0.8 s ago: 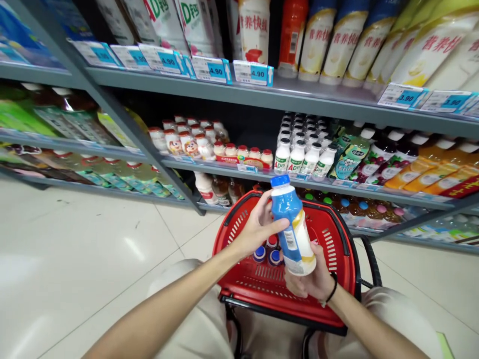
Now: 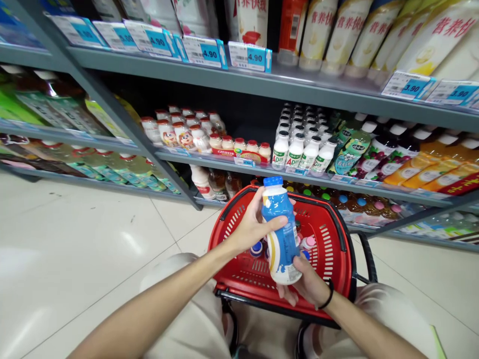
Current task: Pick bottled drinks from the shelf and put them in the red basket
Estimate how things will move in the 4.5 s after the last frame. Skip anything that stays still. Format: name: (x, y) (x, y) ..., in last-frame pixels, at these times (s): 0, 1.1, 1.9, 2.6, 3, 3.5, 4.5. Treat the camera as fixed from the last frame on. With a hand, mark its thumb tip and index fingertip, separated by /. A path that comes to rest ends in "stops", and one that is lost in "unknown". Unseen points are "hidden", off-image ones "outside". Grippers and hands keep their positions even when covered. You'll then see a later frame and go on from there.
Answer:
blue-capped white drink bottle with blue label: (281, 231) (280, 212) (280, 211) (282, 215) (275, 219) (255, 252) (244, 258)
left hand: (288, 220)/(280, 196) (257, 179)/(268, 187) (259, 181)/(269, 182) (263, 183)/(272, 188) (270, 189)/(270, 196) (271, 250)/(258, 243) (269, 251)/(265, 247)
right hand: (293, 256)/(272, 275) (302, 237)/(300, 224) (311, 230)/(299, 232) (311, 228)/(300, 268) (298, 230)/(292, 264) (297, 255)/(300, 256) (293, 263)/(297, 259)

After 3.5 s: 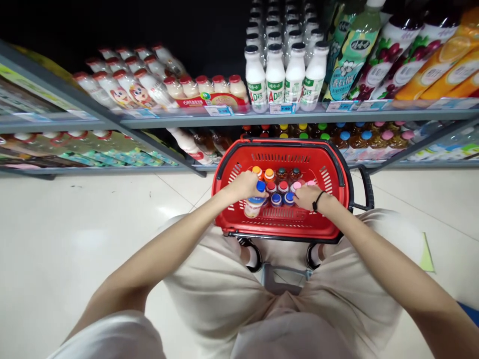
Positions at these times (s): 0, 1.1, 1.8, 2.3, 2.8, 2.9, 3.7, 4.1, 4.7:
blue-capped white drink bottle with blue label: outside outside outside outside hidden hidden (258, 166) stops
left hand: (268, 196)/(254, 191) (269, 197)/(265, 195) unknown
right hand: (294, 197)/(298, 198) (290, 204)/(294, 200) (284, 200)/(286, 195) (282, 195)/(286, 193) (275, 186)/(275, 180) (273, 178)/(273, 179) (284, 170)/(267, 182) (275, 182)/(285, 164) (269, 194)/(281, 166)

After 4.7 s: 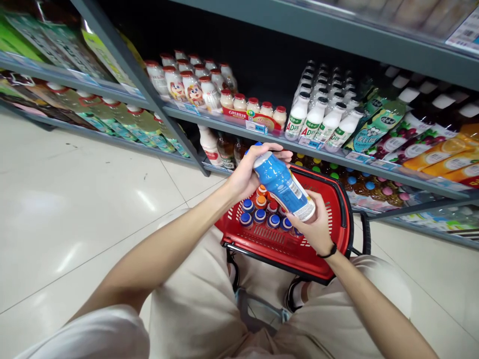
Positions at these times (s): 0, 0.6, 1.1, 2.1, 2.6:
blue-capped white drink bottle with blue label: (284, 185) (286, 190) (283, 186) (292, 188) (297, 187)
left hand: (270, 143)/(280, 149) (273, 144)/(278, 148) (263, 134)/(268, 143) (275, 145)/(276, 153) (278, 169)/(277, 173)
right hand: (286, 216)/(302, 194) (312, 197)/(289, 224) (303, 209)/(294, 212) (307, 218)/(314, 196) (312, 215)/(321, 188)

